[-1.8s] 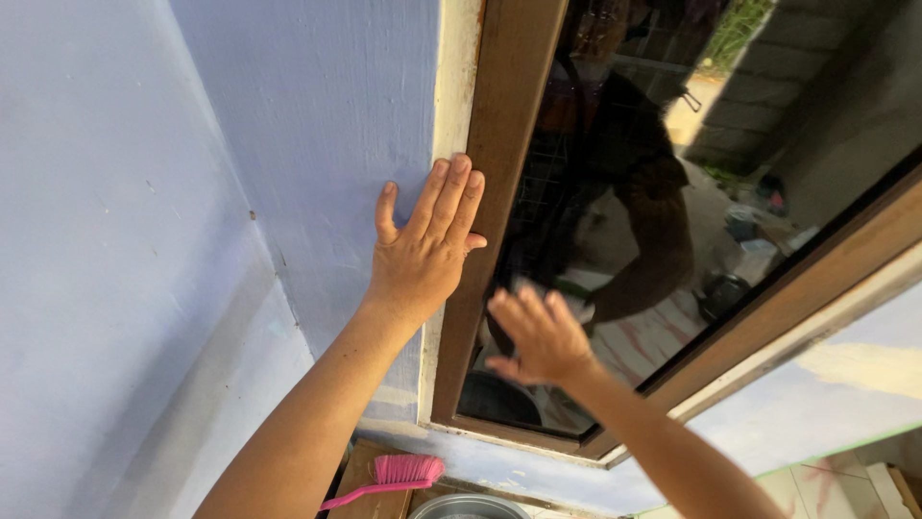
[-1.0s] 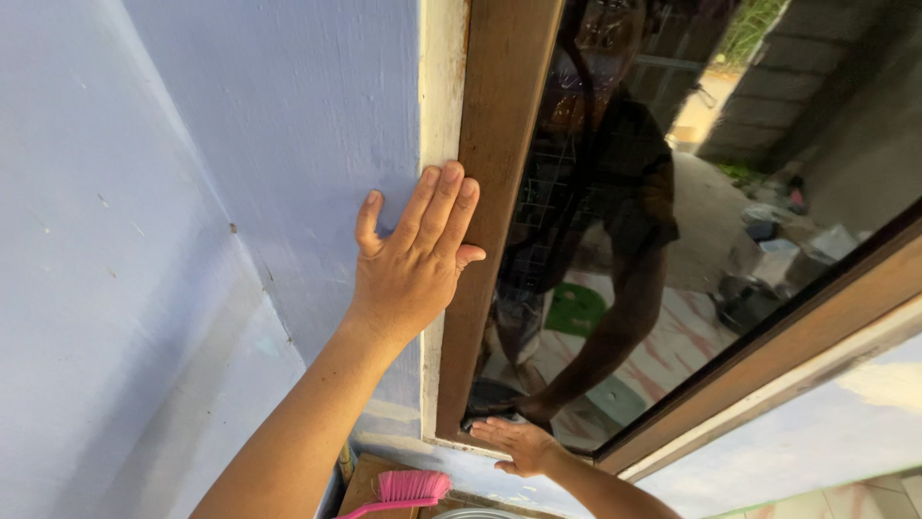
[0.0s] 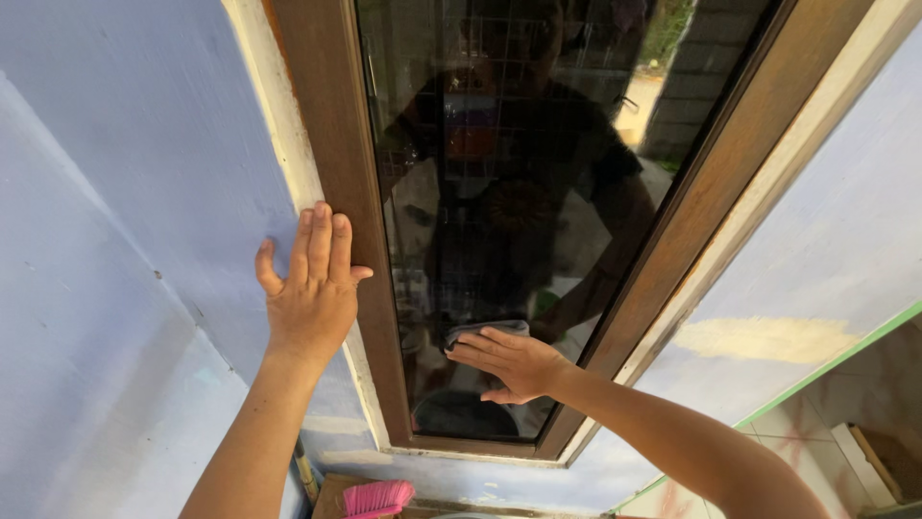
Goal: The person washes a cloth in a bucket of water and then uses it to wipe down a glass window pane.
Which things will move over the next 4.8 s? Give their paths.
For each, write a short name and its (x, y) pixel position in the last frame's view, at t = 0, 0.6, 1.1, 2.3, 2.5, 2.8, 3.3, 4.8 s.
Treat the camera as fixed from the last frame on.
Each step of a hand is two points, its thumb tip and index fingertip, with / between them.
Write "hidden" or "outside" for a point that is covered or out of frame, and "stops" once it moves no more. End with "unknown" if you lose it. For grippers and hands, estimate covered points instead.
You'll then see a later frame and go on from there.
blue and grey cloth: (487, 337) (625, 7) (651, 27) (477, 369) (475, 426) (471, 474) (493, 451) (484, 468)
left hand: (367, 262)/(338, 216) (372, 185)/(336, 125) (345, 141)/(319, 74) (348, 295)/(339, 247) (393, 404)/(380, 372) (454, 455)/(450, 442) (471, 483)/(446, 449) (436, 479)/(422, 463)
right hand: (472, 386)/(447, 332) (485, 96)/outside (516, 85)/outside (472, 392)/(446, 386) (478, 408)/(458, 395) (490, 436)/(481, 422) (533, 422)/(529, 415) (547, 431)/(544, 424)

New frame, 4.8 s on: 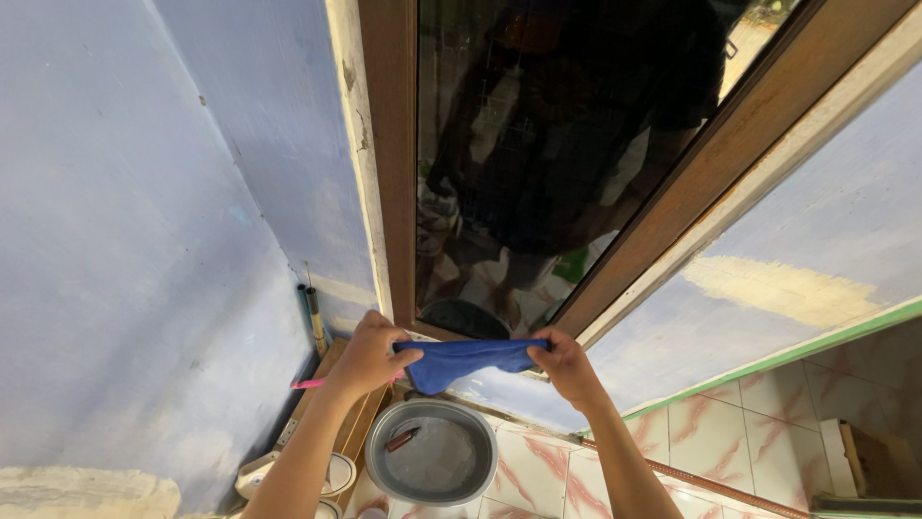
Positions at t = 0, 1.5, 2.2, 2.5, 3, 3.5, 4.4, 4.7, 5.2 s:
blue and grey cloth: (464, 360) (517, 266) (505, 308) (551, 187) (479, 319) (574, 194) (511, 333) (494, 348) (492, 346)
left hand: (419, 355)/(410, 341) (385, 251)/(385, 215) (380, 244)/(389, 218) (382, 247)/(388, 218) (382, 247)/(391, 220) (380, 247)/(385, 219) stops
right hand: (529, 346)/(528, 341) (485, 268)/(523, 253) (496, 322)/(476, 304) (494, 212)/(511, 174) (465, 335)/(455, 311) (524, 187)/(589, 182) (487, 324)/(524, 338) (494, 340)/(511, 353) (491, 345)/(510, 337)

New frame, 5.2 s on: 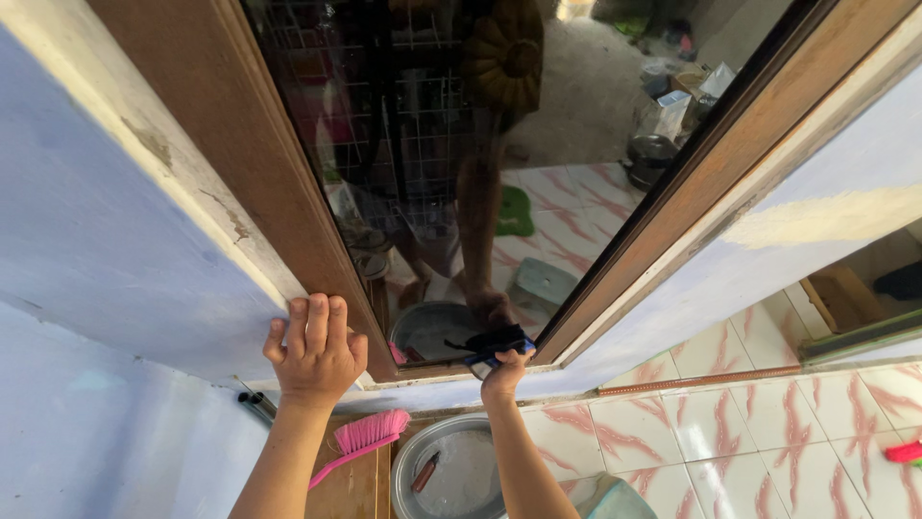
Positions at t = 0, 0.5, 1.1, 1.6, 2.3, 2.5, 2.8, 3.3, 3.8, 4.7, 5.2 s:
blue and grey cloth: (501, 355) (524, 329) (606, 187) (480, 324) (431, 317) (459, 356) (481, 344) (497, 267) (497, 349) (437, 326) (439, 346)
right hand: (501, 355)/(514, 335) (527, 317)/(543, 324) (539, 174)/(631, 154) (465, 360)/(438, 326) (423, 362)/(398, 322) (462, 393)/(442, 365) (484, 377)/(460, 352) (479, 337)/(452, 300) (500, 385)/(480, 361) (442, 371)/(414, 337) (446, 389)/(419, 361)

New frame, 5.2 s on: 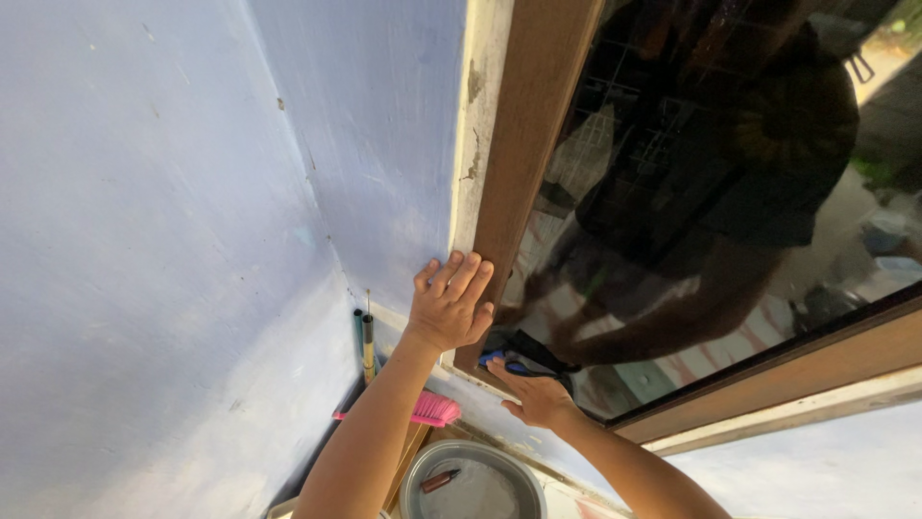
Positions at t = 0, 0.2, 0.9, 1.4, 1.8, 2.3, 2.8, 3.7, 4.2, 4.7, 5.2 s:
blue and grey cloth: (519, 366) (509, 369) (575, 245) (548, 315) (513, 390) (579, 302) (896, 264) (724, 199) (841, 288) outside outside
left hand: (487, 301)/(487, 262) (484, 299)/(487, 261) (472, 304)/(483, 260) (476, 297)/(478, 255) (478, 288)/(477, 254) (483, 294)/(478, 252) (527, 197)/(522, 135) (539, 193)/(536, 133) (536, 192)/(530, 133) (565, 136)/(556, 103) outside
right hand: (505, 407)/(496, 368) (502, 410)/(492, 369) (540, 315)/(521, 250) (506, 352)/(511, 306) (496, 426)/(489, 385) (538, 346)/(535, 301) (740, 242)/(903, 219) (583, 226)/(709, 164) (754, 245)/(886, 267) (854, 83)/outside outside

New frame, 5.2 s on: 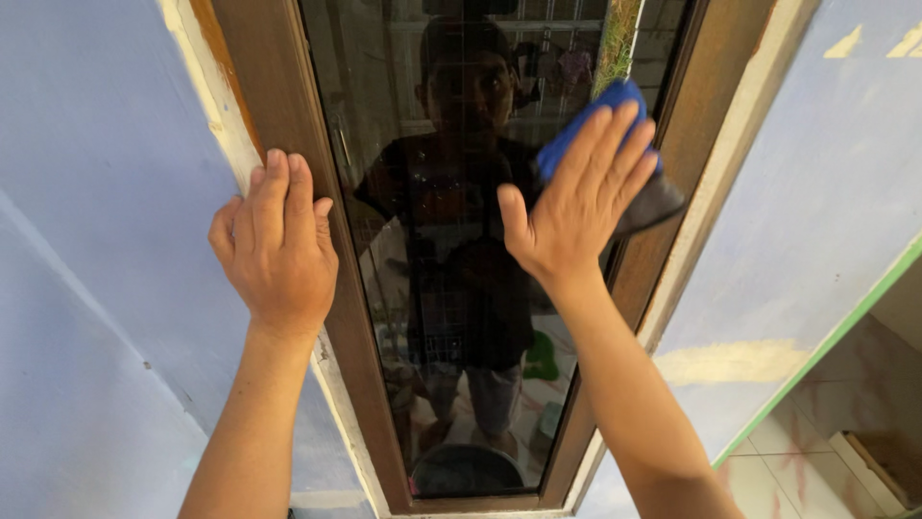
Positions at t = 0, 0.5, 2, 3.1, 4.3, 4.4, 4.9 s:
blue and grey cloth: (608, 156) (557, 189) outside (506, 127) (583, 242) (564, 305) (581, 215)
left hand: (327, 191)/(296, 162) (327, 173)/(299, 170) (317, 129)/(305, 97) (309, 140)/(299, 105) (290, 117)/(288, 83) (291, 115)/(288, 81) (289, 123)/(298, 75)
right hand: (504, 193)/(598, 121) (475, 244)/(528, 157) (412, 65)/outside (432, 240)/(461, 140) (502, 256)/(594, 223) (492, 308)/(575, 283) (502, 236)/(597, 191)

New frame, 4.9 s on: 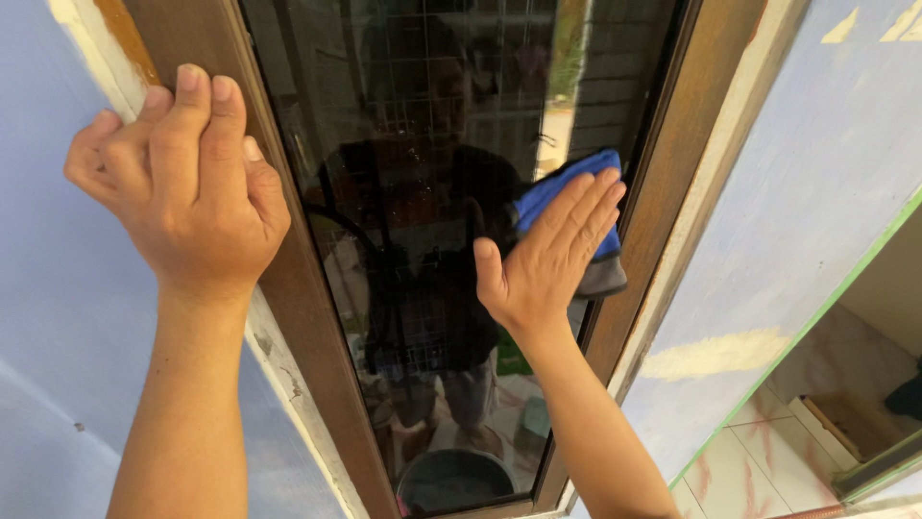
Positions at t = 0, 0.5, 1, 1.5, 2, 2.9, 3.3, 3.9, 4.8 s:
blue and grey cloth: (572, 219) (537, 411) (540, 395) (525, 445) (445, 445) (476, 437) (521, 376) (527, 465) (492, 427)
left hand: (222, 141)/(226, 83) (268, 214)/(248, 164) (309, 343)/(286, 312) (306, 343)/(282, 311) (302, 343)/(278, 312) (304, 340)/(280, 309) stops
right hand: (487, 250)/(587, 191) (482, 413)/(551, 390) (487, 404)/(551, 373) (483, 445)/(541, 428) (430, 493)/(409, 443) (453, 475)/(435, 445) (467, 401)/(500, 357) (503, 464)/(547, 460) (441, 454)/(491, 409)

